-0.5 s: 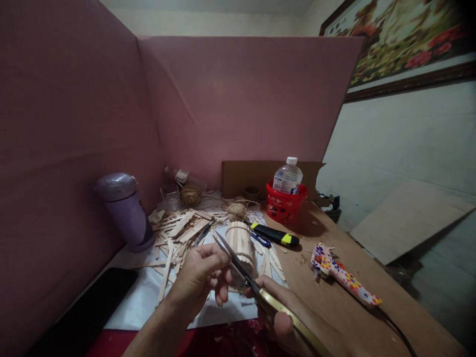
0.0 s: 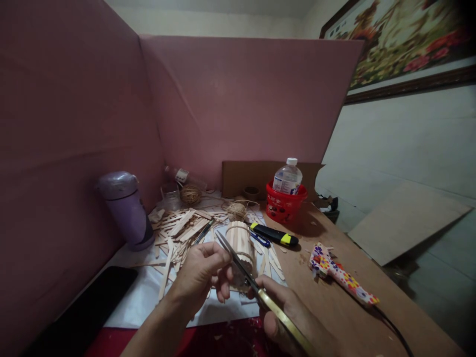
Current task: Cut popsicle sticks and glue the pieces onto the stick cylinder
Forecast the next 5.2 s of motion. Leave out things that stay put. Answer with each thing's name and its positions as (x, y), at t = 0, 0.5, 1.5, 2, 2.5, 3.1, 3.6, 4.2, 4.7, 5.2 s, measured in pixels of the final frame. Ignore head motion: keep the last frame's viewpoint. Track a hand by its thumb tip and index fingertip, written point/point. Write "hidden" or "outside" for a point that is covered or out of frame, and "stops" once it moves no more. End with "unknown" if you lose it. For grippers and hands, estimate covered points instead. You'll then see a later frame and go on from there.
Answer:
gold-handled scissors: (254, 287) (255, 286) (265, 291) (266, 292) (274, 295) (279, 298) (275, 293) (281, 298) (283, 301) (288, 308)
small cut popsicle stick piece: (229, 259) (231, 258) (237, 257) (242, 258) (246, 251) (250, 256) (252, 255) (255, 258) (255, 261) (256, 264)
left hand: (233, 255)/(227, 267) (234, 253)/(228, 268) (242, 255)/(234, 267) (245, 255)/(236, 266) (249, 247)/(240, 256) (255, 254)/(244, 265) (256, 253)/(247, 265) (261, 256)/(252, 270) (259, 260)/(250, 272) (260, 264)/(252, 276)
right hand: (268, 318)/(252, 306) (257, 327)/(251, 307) (271, 324)/(243, 294) (269, 324)/(247, 291) (295, 327)/(253, 300) (305, 335)/(254, 305) (289, 336)/(251, 302) (305, 349)/(251, 297) (307, 342)/(254, 310) (309, 354)/(257, 312)

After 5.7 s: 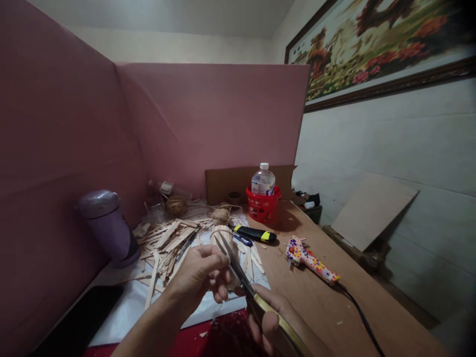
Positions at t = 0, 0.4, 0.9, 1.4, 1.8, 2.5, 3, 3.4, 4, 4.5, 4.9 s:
gold-handled scissors: (249, 289) (247, 290) (250, 290) (260, 285) (275, 278) (287, 279) stops
popsicle stick cylinder with twine bands: (223, 251) (223, 251) (223, 251) (223, 251) (223, 251) (223, 251) (224, 255) (228, 253) (234, 250) (236, 251) (237, 253)
small cut popsicle stick piece: (228, 259) (227, 260) (231, 258) (233, 261) (230, 262) (232, 262) (237, 236) (240, 243) (239, 250) (240, 251) (240, 255)
left hand: (231, 258)/(223, 269) (230, 261)/(224, 269) (234, 259)/(227, 268) (237, 257)/(230, 269) (237, 260)/(229, 270) (238, 265)/(236, 279) (227, 239)/(215, 229) unknown
right hand: (269, 313)/(246, 329) (261, 316)/(232, 308) (259, 320)/(232, 305) (255, 308)/(243, 290) (291, 298)/(282, 292) (234, 266)/(225, 266) (238, 236)/(237, 235) (241, 243)/(240, 245) (242, 250)/(240, 253) (245, 251)/(241, 253) (245, 252)/(242, 257)

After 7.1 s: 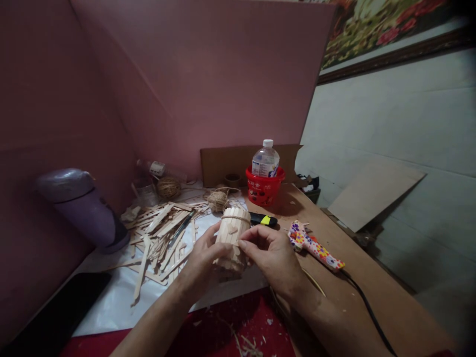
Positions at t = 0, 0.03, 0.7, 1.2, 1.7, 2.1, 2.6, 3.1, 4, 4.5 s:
popsicle stick cylinder with twine bands: (233, 239) (233, 239) (234, 241) (233, 240) (223, 234) (227, 236) (227, 236) stops
left hand: (232, 245)/(234, 224) (232, 246)/(234, 224) (237, 246)/(239, 229) (232, 244)/(237, 229) (225, 234)/(223, 217) (228, 236)/(227, 217) (229, 242)/(230, 219) (232, 240)/(229, 220) (233, 242)/(227, 217) (234, 244)/(227, 215)
right hand: (240, 242)/(239, 245) (240, 241)/(239, 245) (244, 242)/(239, 246) (242, 242)/(234, 244) (238, 241)/(232, 238) (241, 248)/(224, 244) (241, 248)/(225, 248) (242, 248)/(224, 247) (243, 247)/(232, 248) (247, 247)/(233, 250)

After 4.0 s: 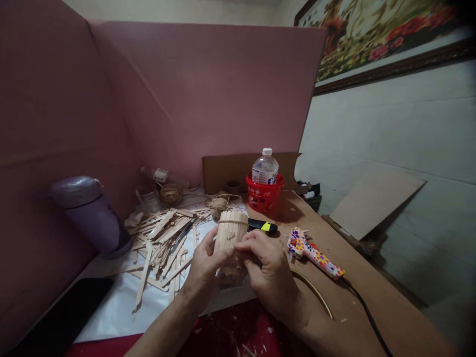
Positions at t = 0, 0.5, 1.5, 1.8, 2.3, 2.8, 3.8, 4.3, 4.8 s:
popsicle stick cylinder with twine bands: (231, 242) (232, 242) (232, 244) (231, 244) (232, 245) (222, 239) (225, 241) stops
left hand: (234, 247)/(228, 223) (235, 250)/(228, 222) (233, 247)/(233, 227) (233, 246)/(232, 227) (235, 247)/(233, 230) (224, 240)/(220, 224) (231, 244)/(218, 223) (229, 249)/(224, 222) (230, 247)/(225, 223)
right hand: (244, 253)/(233, 254) (247, 252)/(234, 256) (243, 245)/(234, 247) (242, 247)/(233, 252) (245, 245)/(238, 245) (241, 249)/(233, 249) (241, 257)/(228, 252) (242, 255)/(228, 254) (243, 256)/(229, 257)

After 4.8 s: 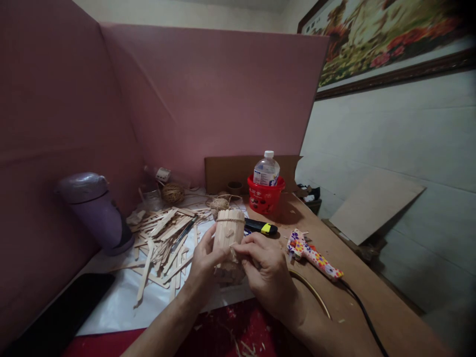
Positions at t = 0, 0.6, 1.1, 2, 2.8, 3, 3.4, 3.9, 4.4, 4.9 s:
gold-handled scissors: (292, 278) (292, 278) (292, 278) (292, 278) (292, 278) (292, 278) (292, 278) (292, 278) (292, 278) (276, 275)
left hand: (232, 245)/(226, 222) (233, 247)/(228, 222) (235, 245)/(225, 222) (234, 246)/(231, 225) (237, 256)/(237, 227) (237, 256)/(238, 228) (232, 251)/(233, 226) (229, 244)/(234, 229) (235, 246)/(236, 251) (234, 242)/(230, 240)
right hand: (244, 254)/(230, 254) (244, 253)/(230, 254) (245, 253)/(231, 256) (247, 243)/(239, 244) (249, 251)/(238, 254) (249, 251)/(238, 255) (248, 248)/(244, 252) (240, 245)/(244, 245) (238, 241)/(241, 249) (285, 287)/(274, 268)

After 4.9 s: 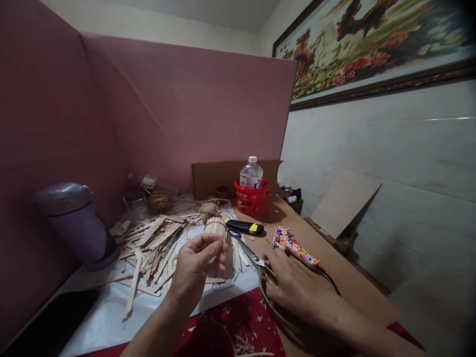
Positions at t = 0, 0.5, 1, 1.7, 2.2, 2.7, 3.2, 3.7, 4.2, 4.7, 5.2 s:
gold-handled scissors: (264, 270) (286, 264) (257, 280) (253, 282) (251, 281) (251, 283) (253, 285) (252, 287) (254, 288) (259, 289) (263, 290)
small cut popsicle stick piece: (222, 243) (224, 246) (229, 251) (230, 255) (228, 255) (227, 256) (230, 257) (231, 258) (232, 260) (231, 255) (235, 262)
left hand: (225, 241)/(220, 241) (227, 244)/(224, 245) (232, 248)/(228, 254) (232, 253)/(226, 260) (231, 253)/(226, 260) (233, 253)/(226, 262) (234, 253)/(226, 261) (235, 256)/(228, 264) (237, 256)/(229, 264) (235, 251)/(231, 257) (238, 260)/(230, 268)
right hand: (273, 280)/(262, 263) (299, 296)/(303, 320) (266, 294)/(259, 290) (262, 314)/(254, 294) (269, 329)/(253, 297) (252, 320)/(256, 303) (252, 328)/(256, 301) (247, 326)/(248, 295) (260, 324)/(243, 301) unknown

